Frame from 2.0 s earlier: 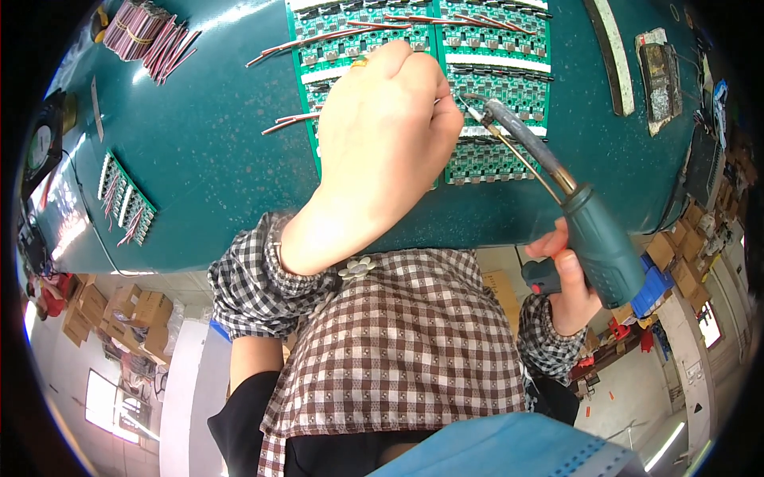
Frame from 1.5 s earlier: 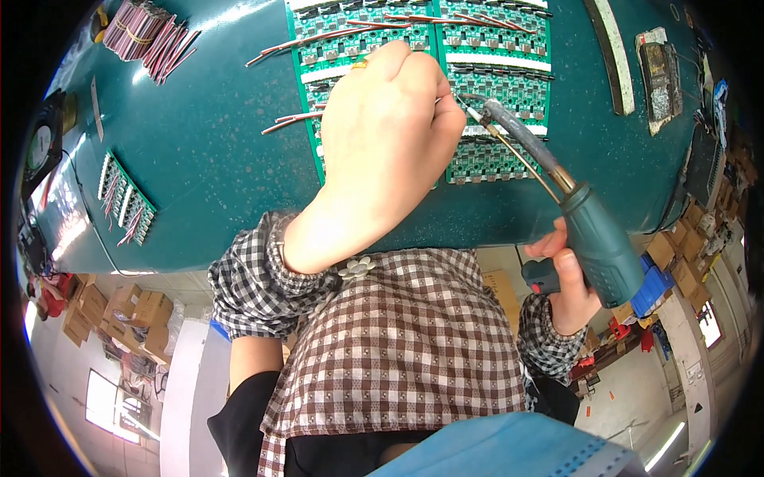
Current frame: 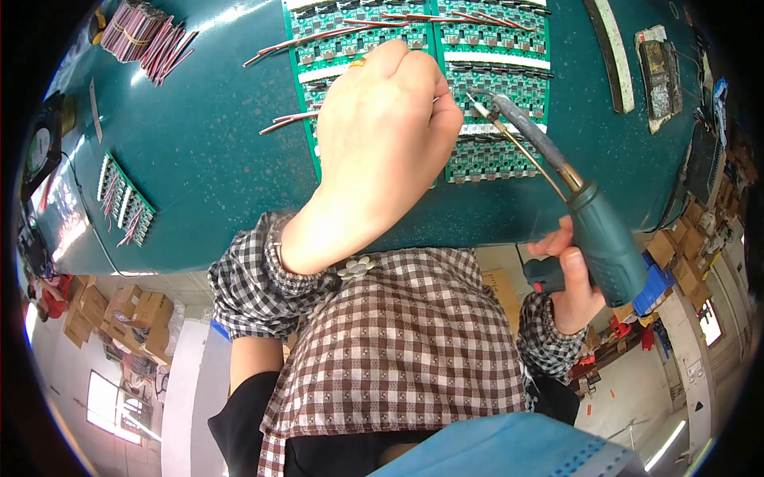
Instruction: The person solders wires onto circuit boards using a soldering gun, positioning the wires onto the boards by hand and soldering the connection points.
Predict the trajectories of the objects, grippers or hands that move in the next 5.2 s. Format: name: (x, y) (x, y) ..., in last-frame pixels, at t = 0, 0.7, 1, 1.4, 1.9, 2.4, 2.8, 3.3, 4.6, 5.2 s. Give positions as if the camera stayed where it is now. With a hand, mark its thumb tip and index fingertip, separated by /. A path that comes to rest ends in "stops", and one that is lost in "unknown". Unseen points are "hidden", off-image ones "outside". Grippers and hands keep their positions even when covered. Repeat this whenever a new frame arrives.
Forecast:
green soldering gun: (598, 228) (618, 165) (643, 194) (692, 205) (683, 204) (659, 209) (646, 228) (636, 228) (598, 229) (597, 229)
short red, white and black wire: hidden (426, 103) (423, 99) (385, 107) (385, 107) (385, 107) hidden hidden hidden hidden
short red, white and black wire: hidden hidden hidden outside outside outside (430, 83) (442, 92) stops
left hand: (434, 97)/(428, 94) (419, 109)/(417, 102) (408, 112)/(405, 101) (222, 93)/(211, 80) outside outside (419, 80)/(413, 67) (442, 87)/(436, 84) stops
right hand: (565, 251)/(570, 215) (623, 192)/(591, 157) (644, 221)/(620, 183) (675, 186)/(678, 179) (668, 211)/(662, 185) (647, 222)/(639, 192) (632, 245)/(625, 206) (623, 252)/(615, 206) (567, 248)/(572, 209) (565, 247)/(571, 209)

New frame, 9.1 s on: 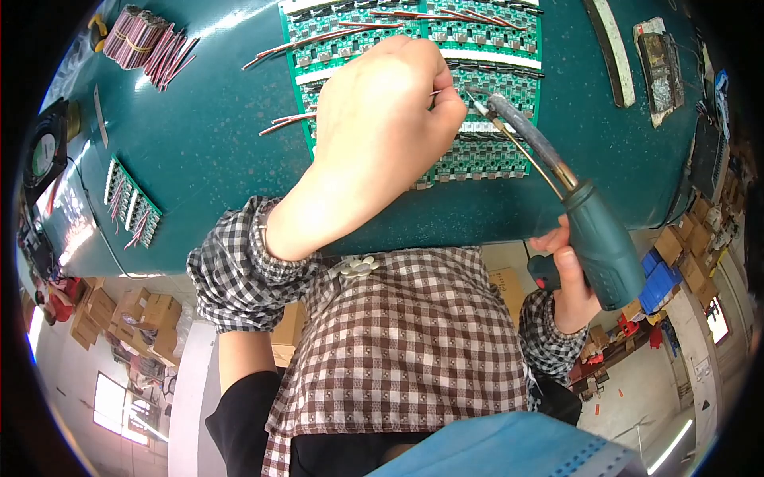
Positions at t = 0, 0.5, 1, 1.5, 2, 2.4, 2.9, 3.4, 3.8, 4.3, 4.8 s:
green soldering gun: (593, 228) (594, 230) (591, 229) (588, 229) (590, 228) (601, 230) (644, 232) (694, 235) (642, 243) (612, 232) (639, 211)
short red, white and black wire: (438, 93) (438, 93) (439, 94) (441, 95) (441, 95) (440, 96) (441, 94) hidden hidden hidden (391, 108)
left hand: (438, 90)/(432, 85) (439, 93)/(432, 85) (439, 93)/(433, 85) (442, 92)/(436, 85) (442, 92)/(436, 85) (441, 94)/(434, 86) (441, 94)/(434, 84) (438, 119)/(438, 86) (556, 119)/(551, 82) (496, 69)/(508, 74) outside
right hand: (557, 249)/(565, 213) (560, 250)/(566, 213) (555, 250)/(563, 215) (551, 248)/(560, 216) (553, 247)/(562, 215) (566, 249)/(573, 215) (629, 236)/(618, 206) (676, 229)/(681, 215) (631, 277)/(612, 218) (591, 259)/(578, 208) (628, 239)/(606, 192)

